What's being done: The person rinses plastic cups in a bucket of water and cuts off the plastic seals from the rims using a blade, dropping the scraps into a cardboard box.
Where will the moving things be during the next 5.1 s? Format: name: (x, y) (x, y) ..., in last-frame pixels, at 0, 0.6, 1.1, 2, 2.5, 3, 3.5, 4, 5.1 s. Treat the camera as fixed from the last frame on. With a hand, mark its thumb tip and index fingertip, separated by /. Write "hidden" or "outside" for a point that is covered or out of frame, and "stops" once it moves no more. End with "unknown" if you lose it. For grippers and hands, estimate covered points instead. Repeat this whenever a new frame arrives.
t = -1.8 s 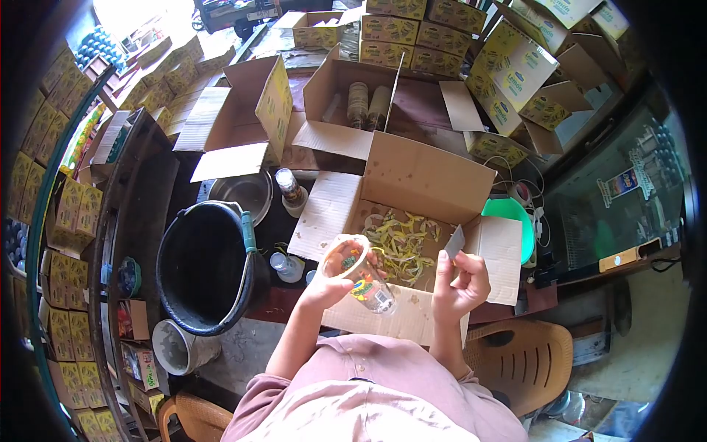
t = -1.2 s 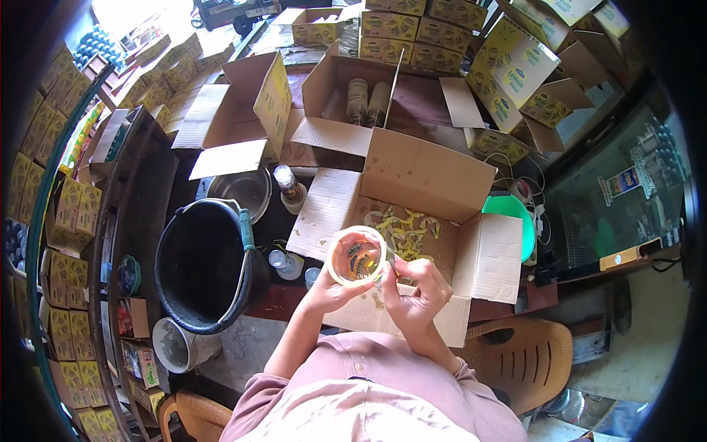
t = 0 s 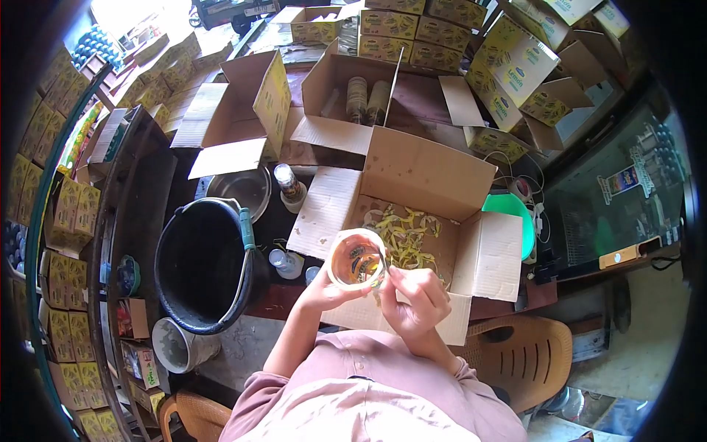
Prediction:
clear printed plastic cup with yellow rim: (359, 262) (363, 275) (364, 274) (366, 281) (366, 279) (368, 287) (367, 285) (366, 289) (364, 293)
flat metal cutter blade: (384, 263) (387, 266) (399, 273) (399, 269) (400, 272) (395, 266) (401, 275) (403, 278) (393, 275)
left hand: (369, 289)/(366, 235) (377, 301)/(372, 249) (376, 303)/(371, 247) (371, 315)/(376, 257) (374, 312)/(377, 255) (372, 321)/(382, 264) (370, 320)/(379, 261) (371, 325)/(382, 266) (365, 331)/(380, 274)
right hand: (388, 276)/(391, 273) (389, 278)/(393, 273) (394, 283)/(402, 284) (397, 277)/(402, 277) (397, 279)/(403, 278) (399, 276)/(402, 277) (400, 281)/(406, 283) (403, 287)/(411, 286) (396, 283)/(399, 279)

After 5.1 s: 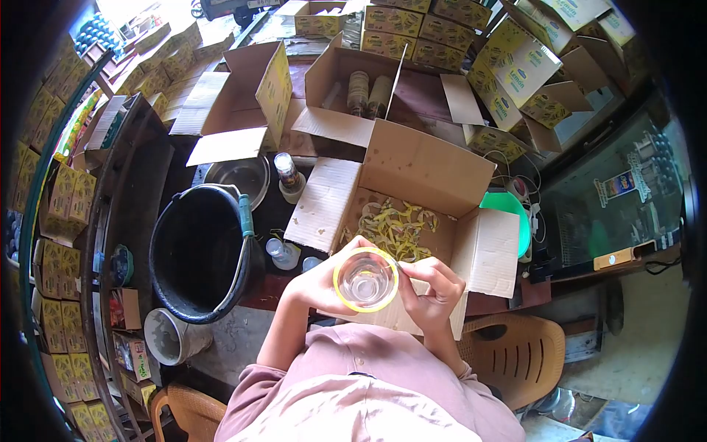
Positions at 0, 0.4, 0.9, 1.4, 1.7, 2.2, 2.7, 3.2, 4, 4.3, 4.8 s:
clear printed plastic cup with yellow rim: (366, 281) (364, 279) (349, 275) (312, 261) (269, 268) (166, 292) (143, 312) (154, 204) (285, 163) (287, 173) (285, 173)
flat metal cutter blade: (395, 263) (390, 260) (435, 223) (422, 228) (398, 221) (337, 202) (365, 189) (386, 224) (396, 239) (402, 237) (412, 238)
left hand: (366, 319)/(382, 262) (364, 313)/(380, 264) (350, 311)/(366, 259) (322, 291)/(319, 240) (275, 296)/(260, 239) (166, 305)/(139, 275) (140, 322)/(121, 300) (153, 217)/(139, 182) (291, 179)/(294, 174) (294, 191)/(295, 184) (309, 165)/(311, 150)
right hand: (398, 272)/(402, 267) (395, 268)/(398, 266) (426, 239)/(434, 226) (423, 241)/(429, 218) (424, 247)/(418, 229) (353, 204)/(352, 201) (365, 206)/(381, 168) (389, 240)/(392, 206) (401, 252)/(407, 224) (405, 251)/(413, 224) (412, 245)/(419, 212)

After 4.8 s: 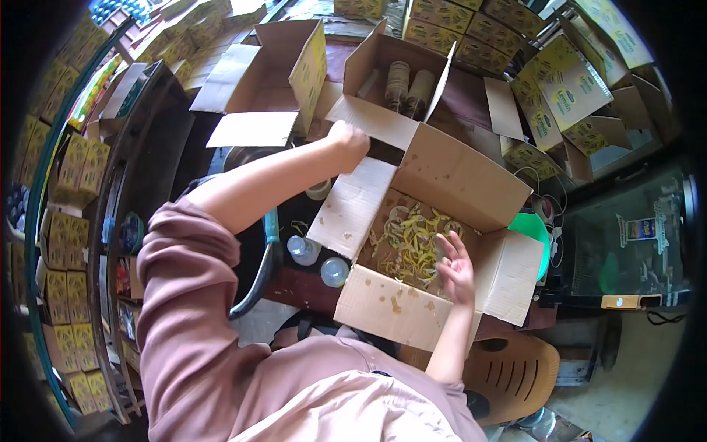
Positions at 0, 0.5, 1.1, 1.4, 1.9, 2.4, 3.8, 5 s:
plastic cup with yellow lemon seal: (334, 272) (334, 272) (331, 273) (294, 308) (351, 276) (395, 280) (218, 265) (221, 261)
flat metal cutter blade: (441, 260) (434, 257) (445, 259) (448, 255) (398, 263) (428, 245) (196, 269) (207, 270)
left hand: (344, 166)/(348, 150) (309, 296)/(305, 278) (340, 280)/(329, 266) (295, 314)/(281, 304) (328, 297)/(330, 270) (401, 315)/(403, 281) (228, 280)/(197, 255) (230, 276)/(197, 252)
right hand: (440, 267)/(452, 233) (437, 267)/(455, 240) (447, 270)/(459, 246) (449, 272)/(477, 226) (399, 264)/(440, 221) (432, 258)/(463, 226) (218, 276)/(200, 270) (239, 279)/(222, 274)

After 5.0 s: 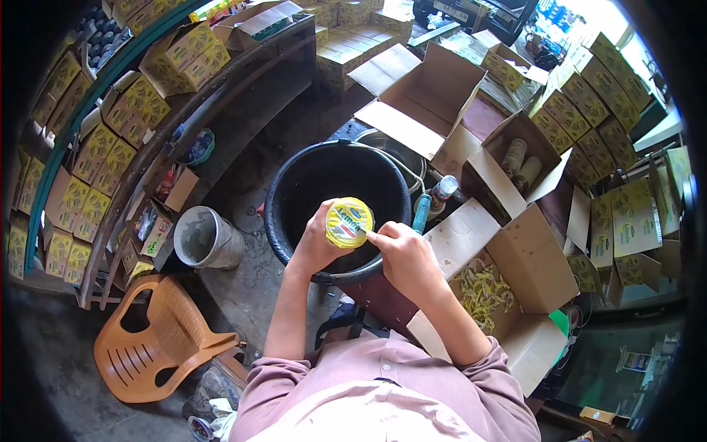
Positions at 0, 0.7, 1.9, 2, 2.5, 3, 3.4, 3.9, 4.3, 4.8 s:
plastic cup with yellow lemon seal: (348, 224) (338, 217) (341, 220) (340, 220) (344, 221) (316, 219) (319, 200) (311, 184) (315, 240) (317, 232)
flat metal cutter blade: (356, 225) (369, 209) (341, 219) (343, 223) (410, 251) (504, 310) (510, 315) (514, 314) (518, 320) (501, 331)
left hand: (360, 243)/(344, 202) (354, 232)/(323, 200) (358, 232)/(326, 204) (357, 233)/(325, 205) (351, 235)/(331, 205) (329, 238)/(346, 207) (327, 224)/(344, 194) (323, 200)/(334, 177) (320, 267)/(317, 243) (321, 254)/(309, 227)
right hand: (387, 251)/(372, 237) (387, 223)/(378, 204) (356, 230)/(348, 223) (359, 234)/(351, 227) (420, 267)/(419, 249) (501, 315)/(510, 304) (505, 323)/(515, 312) (510, 320)/(522, 310) (511, 328)/(523, 320) (495, 337)/(509, 331)

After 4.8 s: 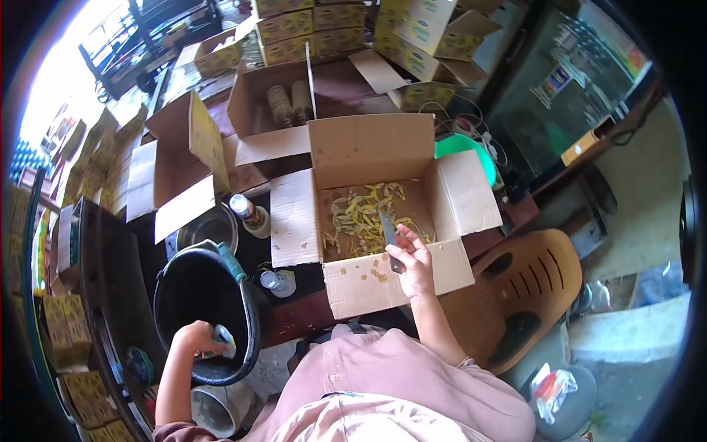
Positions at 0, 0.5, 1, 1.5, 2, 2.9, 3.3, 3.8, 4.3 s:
plastic cup with yellow lemon seal: (215, 344) (215, 354) (218, 351) (204, 330) (196, 332) (373, 220) (406, 211) (423, 208) (428, 222)
flat metal cutter blade: (390, 238) (400, 248) (399, 240) (429, 231) (439, 240) (438, 227) (435, 209) (446, 198) (440, 202)
left hand: (231, 353)/(210, 346) (234, 362)/(218, 353) (233, 362)/(212, 355) (216, 330)/(203, 331) (209, 327)/(191, 326) (380, 239)/(371, 211) (412, 232)/(400, 196) (431, 227)/(415, 191) (435, 244)/(412, 196)
right hand: (390, 249)/(399, 228) (398, 257)/(409, 237) (400, 248)/(406, 228) (430, 237)/(433, 221) (441, 246)/(443, 232) (433, 240)/(438, 234) (452, 219)/(449, 207) (466, 208)/(463, 195) (459, 206)/(456, 198)

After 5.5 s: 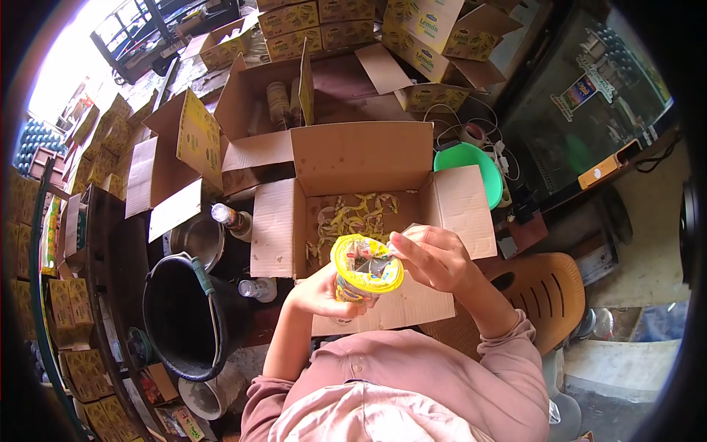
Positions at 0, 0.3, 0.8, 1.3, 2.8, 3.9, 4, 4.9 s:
plastic cup with yellow lemon seal: (363, 271) (363, 269) (359, 249) (364, 255) (366, 256) (362, 250) (364, 248) (372, 264)
flat metal cutter blade: (381, 262) (376, 256) (364, 244) (371, 252) (378, 249) (375, 244) (376, 241) (370, 252)
left hand: (360, 314)/(377, 285) (357, 306)/(377, 260) (372, 272)/(342, 232) (374, 283)/(357, 242) (367, 291)/(370, 248) (363, 292)/(363, 228) (364, 282)/(353, 222) (375, 296)/(381, 265)
right hand: (399, 258)/(389, 233) (392, 251)/(381, 228) (396, 237)/(386, 210) (396, 243)/(385, 217) (401, 236)/(385, 211) (388, 239)/(371, 214) (391, 236)/(375, 209) (383, 240)/(369, 216)

